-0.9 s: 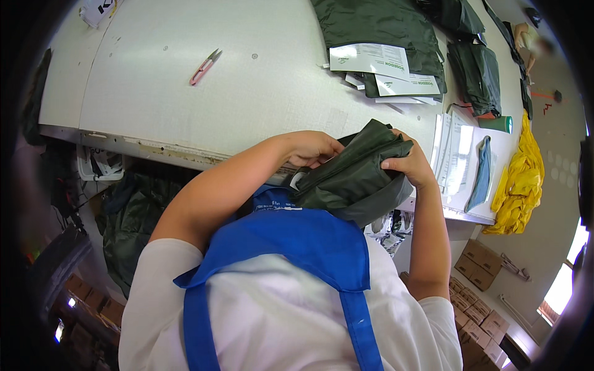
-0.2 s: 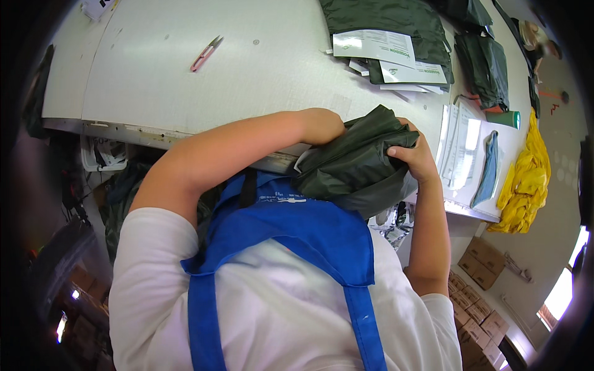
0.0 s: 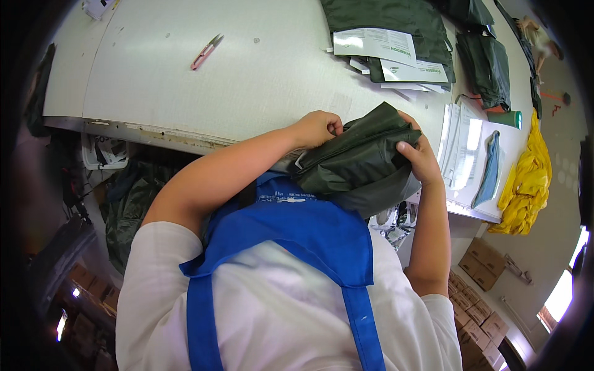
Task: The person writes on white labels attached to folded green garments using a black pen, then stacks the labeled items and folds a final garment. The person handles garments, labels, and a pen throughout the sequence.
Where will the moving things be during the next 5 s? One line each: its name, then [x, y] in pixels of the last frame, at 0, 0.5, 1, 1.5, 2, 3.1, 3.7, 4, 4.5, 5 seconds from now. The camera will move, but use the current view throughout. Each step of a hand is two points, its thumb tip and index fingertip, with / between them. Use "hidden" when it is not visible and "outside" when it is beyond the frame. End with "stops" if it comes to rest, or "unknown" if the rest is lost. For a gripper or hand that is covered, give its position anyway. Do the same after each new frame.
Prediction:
dark green zip pouch with folded garment: [358, 161] [354, 158] [345, 154] [344, 152] [349, 151] [373, 125] [368, 122] [366, 122] [355, 126] [359, 136]
left hand: [337, 141]/[339, 135] [349, 109]/[346, 103] [344, 103]/[346, 97] [342, 105]/[340, 101] [343, 114]/[339, 110] [328, 121]/[324, 120] [319, 121]/[314, 125] [313, 127]/[309, 119] [317, 98]/[312, 87] [324, 115]/[318, 112]
right hand: [396, 144]/[394, 116] [384, 142]/[381, 121] [375, 142]/[367, 122] [362, 128]/[364, 114] [355, 111]/[364, 105] [350, 131]/[359, 115] [335, 144]/[329, 118] [323, 143]/[329, 131] [327, 121]/[338, 92] [306, 142]/[320, 108]

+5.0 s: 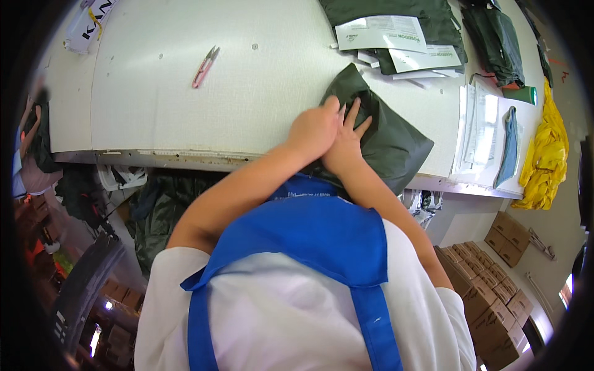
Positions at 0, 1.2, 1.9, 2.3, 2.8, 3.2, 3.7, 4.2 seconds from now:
dark green zip pouch with folded garment: [376, 132] [382, 138] [381, 139] [383, 137] [385, 135] [380, 134] [360, 142] [359, 144]
left hand: [338, 116]/[331, 113] [356, 138]/[354, 131] [353, 122]/[351, 113] [353, 119]/[352, 111] [344, 154]/[341, 147] [336, 162]/[329, 159] [309, 184]/[301, 182] [346, 95]/[330, 68]
right hand: [323, 142]/[333, 106] [365, 122]/[365, 119] [350, 169]/[350, 164] [336, 181]/[335, 178] [354, 150]/[360, 151] [362, 136]/[367, 135] [363, 92]/[369, 92] [367, 101]/[371, 100]

